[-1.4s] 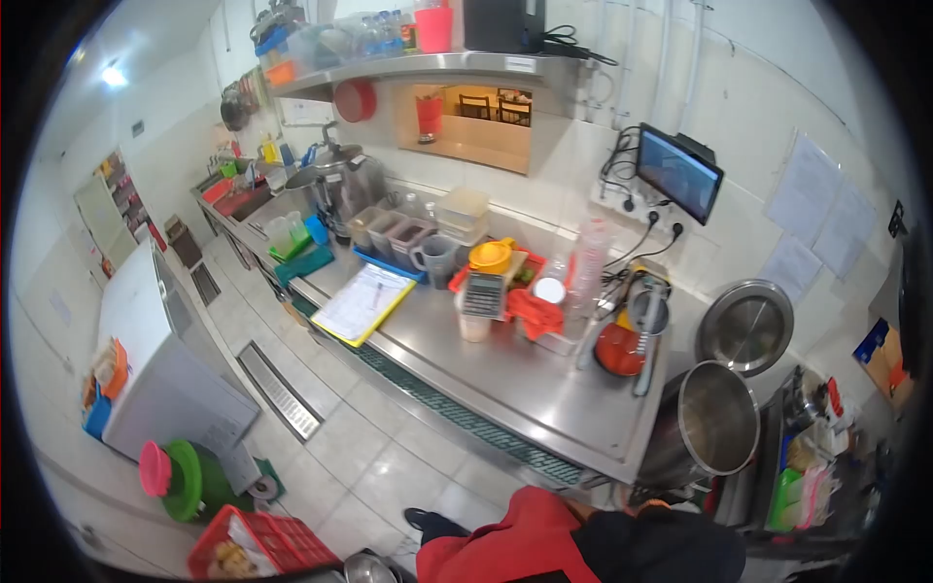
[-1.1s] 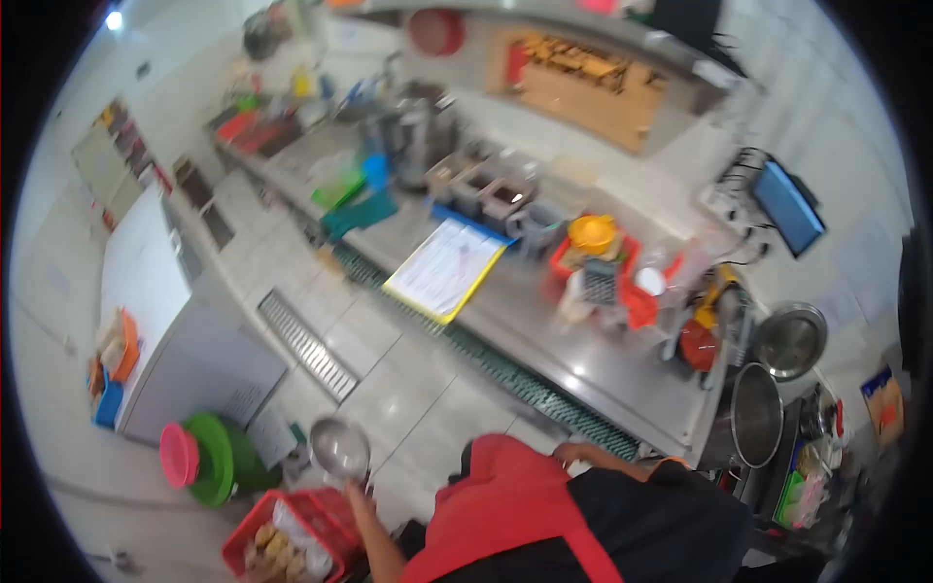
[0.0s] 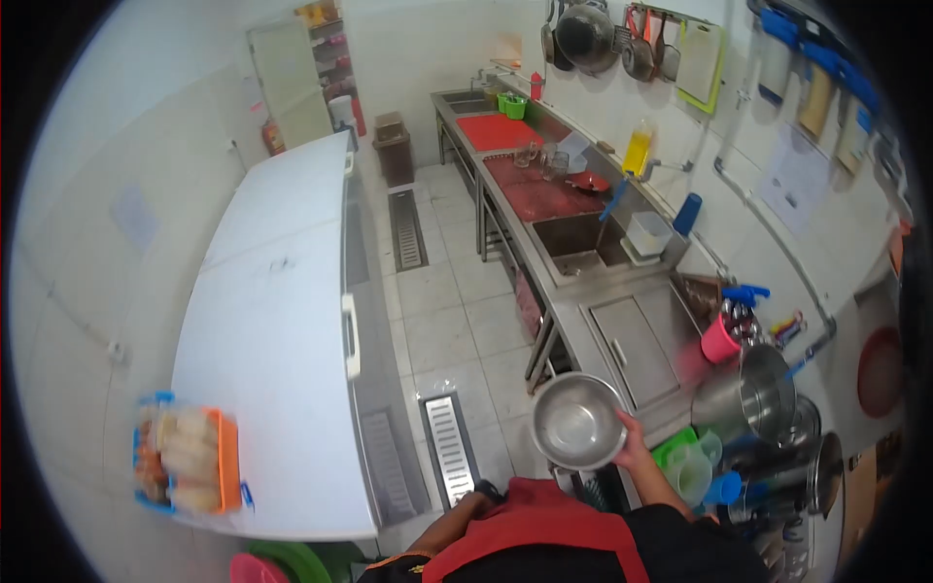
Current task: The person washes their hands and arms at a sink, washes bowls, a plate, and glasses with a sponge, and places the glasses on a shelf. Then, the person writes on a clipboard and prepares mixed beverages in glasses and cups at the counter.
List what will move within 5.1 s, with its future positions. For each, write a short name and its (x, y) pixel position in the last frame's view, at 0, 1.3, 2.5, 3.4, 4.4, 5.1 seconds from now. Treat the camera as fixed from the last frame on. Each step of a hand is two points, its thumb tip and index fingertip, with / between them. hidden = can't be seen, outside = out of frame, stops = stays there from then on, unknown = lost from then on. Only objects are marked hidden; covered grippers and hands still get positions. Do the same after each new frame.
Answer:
stainless steel bowl: (579, 421) (473, 129) (494, 118) stops
left hand: (508, 502)/(507, 510) (409, 177)/(406, 190) (446, 78)/(445, 78) (476, 125)/(483, 123) (464, 125)/(467, 126) (460, 119)/(461, 120)
right hand: (619, 409)/(597, 408) (478, 117)/(477, 129) (469, 77)/(475, 81) (465, 98)/(469, 103) (469, 116)/(469, 117) (465, 115)/(465, 113)

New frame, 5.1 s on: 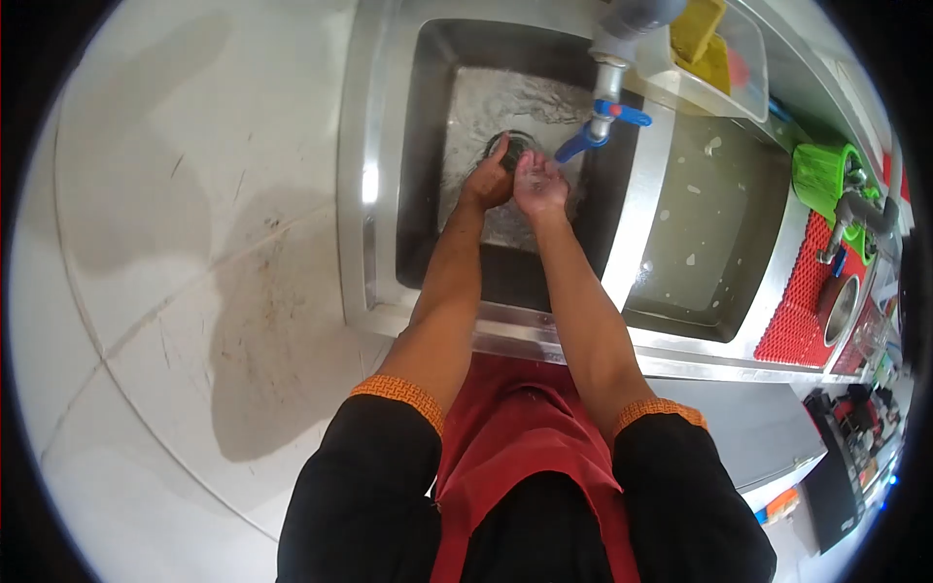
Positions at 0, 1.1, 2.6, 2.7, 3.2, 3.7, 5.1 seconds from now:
yellow sponge: (697, 26) (697, 26) (454, 165) (444, 170) (456, 132) (409, 191) (711, 53)
left hand: (506, 185)/(504, 177) (465, 234)/(469, 217) (468, 79)/(470, 62) (464, 80)/(467, 62) (424, 175)/(442, 163) (417, 142)/(438, 127) (587, 82)/(582, 77)
right hand: (541, 176)/(528, 172) (518, 200)/(527, 199) (423, 148)/(422, 150) (413, 147)/(417, 150) (433, 129)/(445, 130) (379, 167)/(387, 167) (696, 361)/(693, 344)

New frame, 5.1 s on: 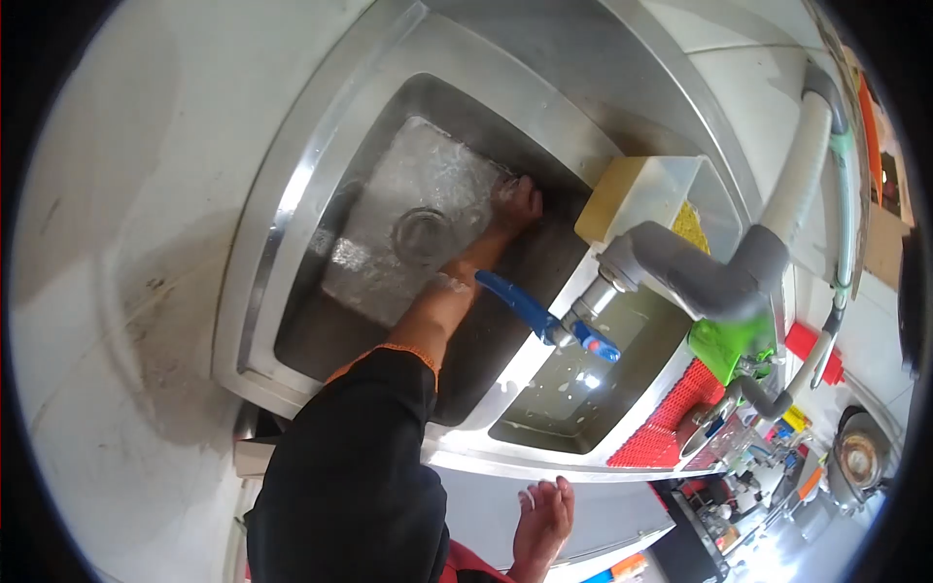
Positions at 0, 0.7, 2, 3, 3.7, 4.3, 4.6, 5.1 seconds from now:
left hand: (532, 190)/(530, 184) (494, 264)/(512, 249) (463, 190)/(484, 196) (357, 232)/(346, 219) (141, 199)/(195, 111) unknown
right hand: (561, 494)/(559, 476) (444, 298)/(465, 290) (459, 278)/(434, 262) (412, 314)/(396, 300) outside unknown

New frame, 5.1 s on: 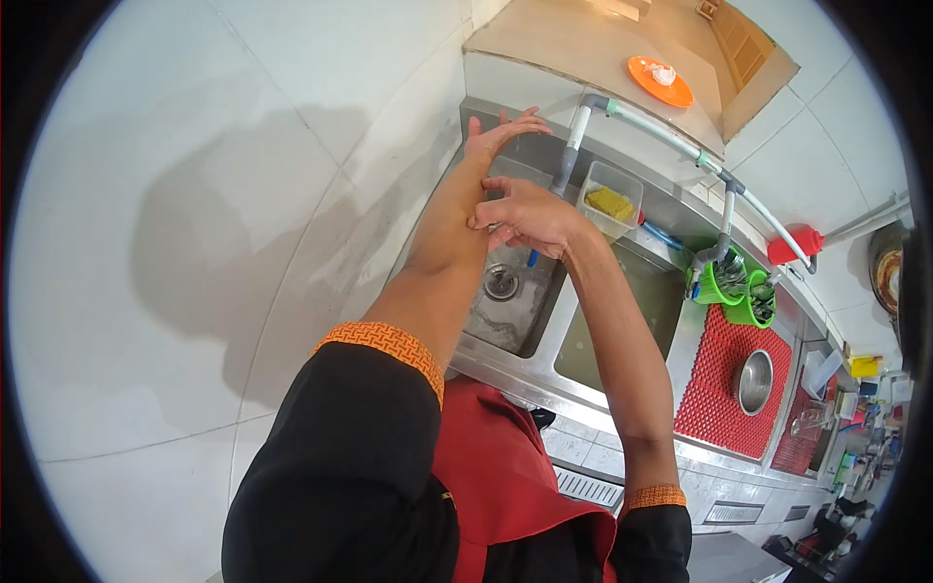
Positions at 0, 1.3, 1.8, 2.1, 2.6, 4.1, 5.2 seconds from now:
stainless steel bowl: (754, 382) (754, 382) (754, 382) (754, 382) (751, 382) (477, 262) (494, 276)
yellow sponge: (609, 204) (609, 204) (609, 204) (609, 204) (609, 204) (526, 311) (497, 298)
left hand: (475, 120)/(498, 107) (714, 295)/(718, 281) (716, 333)/(718, 324) (727, 352)/(727, 346) (462, 332)/(443, 355) (477, 278)/(463, 250) (471, 286)/(472, 268)
right hand: (475, 219)/(475, 198) (568, 225)/(525, 237) (568, 310)/(558, 284) (545, 296)/(540, 274) (743, 407)/(734, 414) (523, 299)/(522, 307) (492, 304)/(493, 294)

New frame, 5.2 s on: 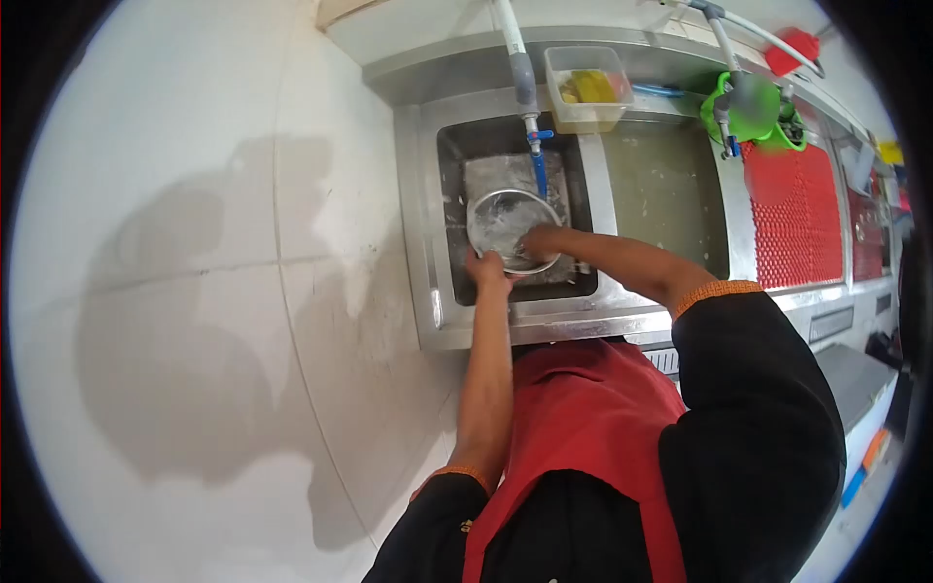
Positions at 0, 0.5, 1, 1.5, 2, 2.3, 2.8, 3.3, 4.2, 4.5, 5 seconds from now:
stainless steel bowl: (513, 230) (510, 218) (466, 230) (490, 214) (474, 230) (461, 230) (450, 211) (466, 186) (437, 227) (484, 223) (709, 214)
yellow sponge: (528, 245) (503, 211) (475, 173) (430, 188) (481, 243) (466, 211) (441, 165) (456, 173) (482, 187) (601, 127) (589, 82)
left hand: (497, 254)/(485, 233) (478, 242)/(467, 195) (455, 244)/(438, 218) (456, 231)/(447, 206) (433, 249)/(429, 232) (424, 237)/(422, 222) (432, 238)/(431, 242) (453, 213)/(444, 228) (461, 257)/(453, 264) (494, 261)/(492, 257) (624, 227)/(583, 230)
right hand: (526, 254)/(521, 242) (496, 218)/(492, 205) (472, 198)/(463, 184) (436, 196)/(434, 180) (482, 266)/(472, 261) (458, 253)/(447, 245) (451, 158)/(433, 170) (505, 190)/(490, 188) (469, 178)/(464, 185) (580, 122)/(597, 115) (719, 222)/(721, 181)

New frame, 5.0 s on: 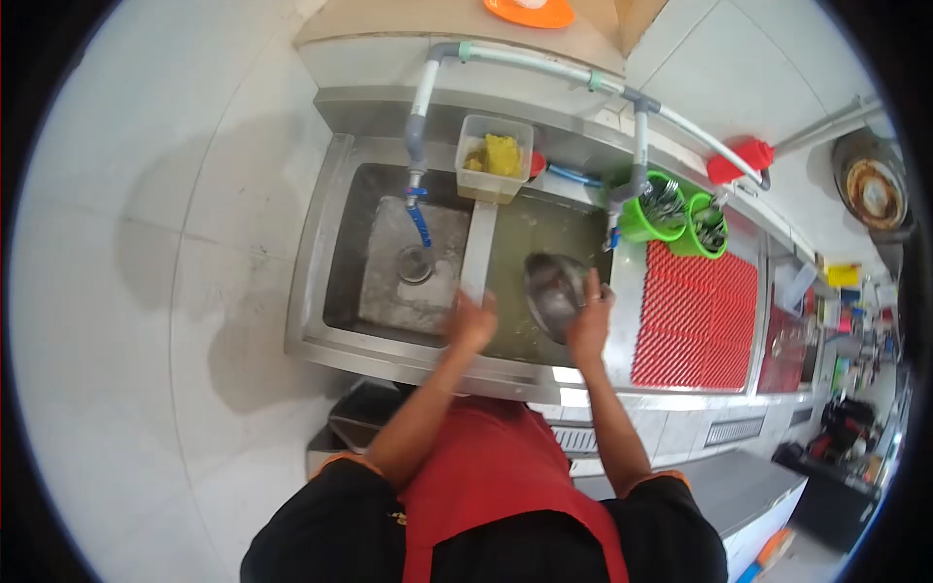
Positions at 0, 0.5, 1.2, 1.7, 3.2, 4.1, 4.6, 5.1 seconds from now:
stainless steel bowl: (560, 296) (530, 277) (521, 245) hidden hidden hidden hidden hidden
yellow sponge: (501, 153) (501, 153) (501, 153) (501, 153) (479, 155) (406, 231) (367, 277) (401, 261)
small orange plate: (529, 10) (529, 10) (521, 6) (392, 299) (395, 227) (384, 249) (384, 291) (388, 287)
crumpled white tissue: outside outside outside (418, 259) hidden hidden hidden hidden
left hand: (487, 293)/(450, 287) (414, 204)/(403, 195) (290, 421)/(283, 393) (389, 268)/(403, 268) (389, 312)/(380, 310) (411, 244)/(395, 228) (344, 284)/(359, 277) (359, 263)/(358, 275)
right hand: (583, 308)/(593, 269) (548, 296)/(555, 301) outside (390, 277)/(390, 258) (474, 157)/(484, 132) (485, 151)/(492, 142) (369, 288)/(365, 273) (398, 272)/(392, 262)

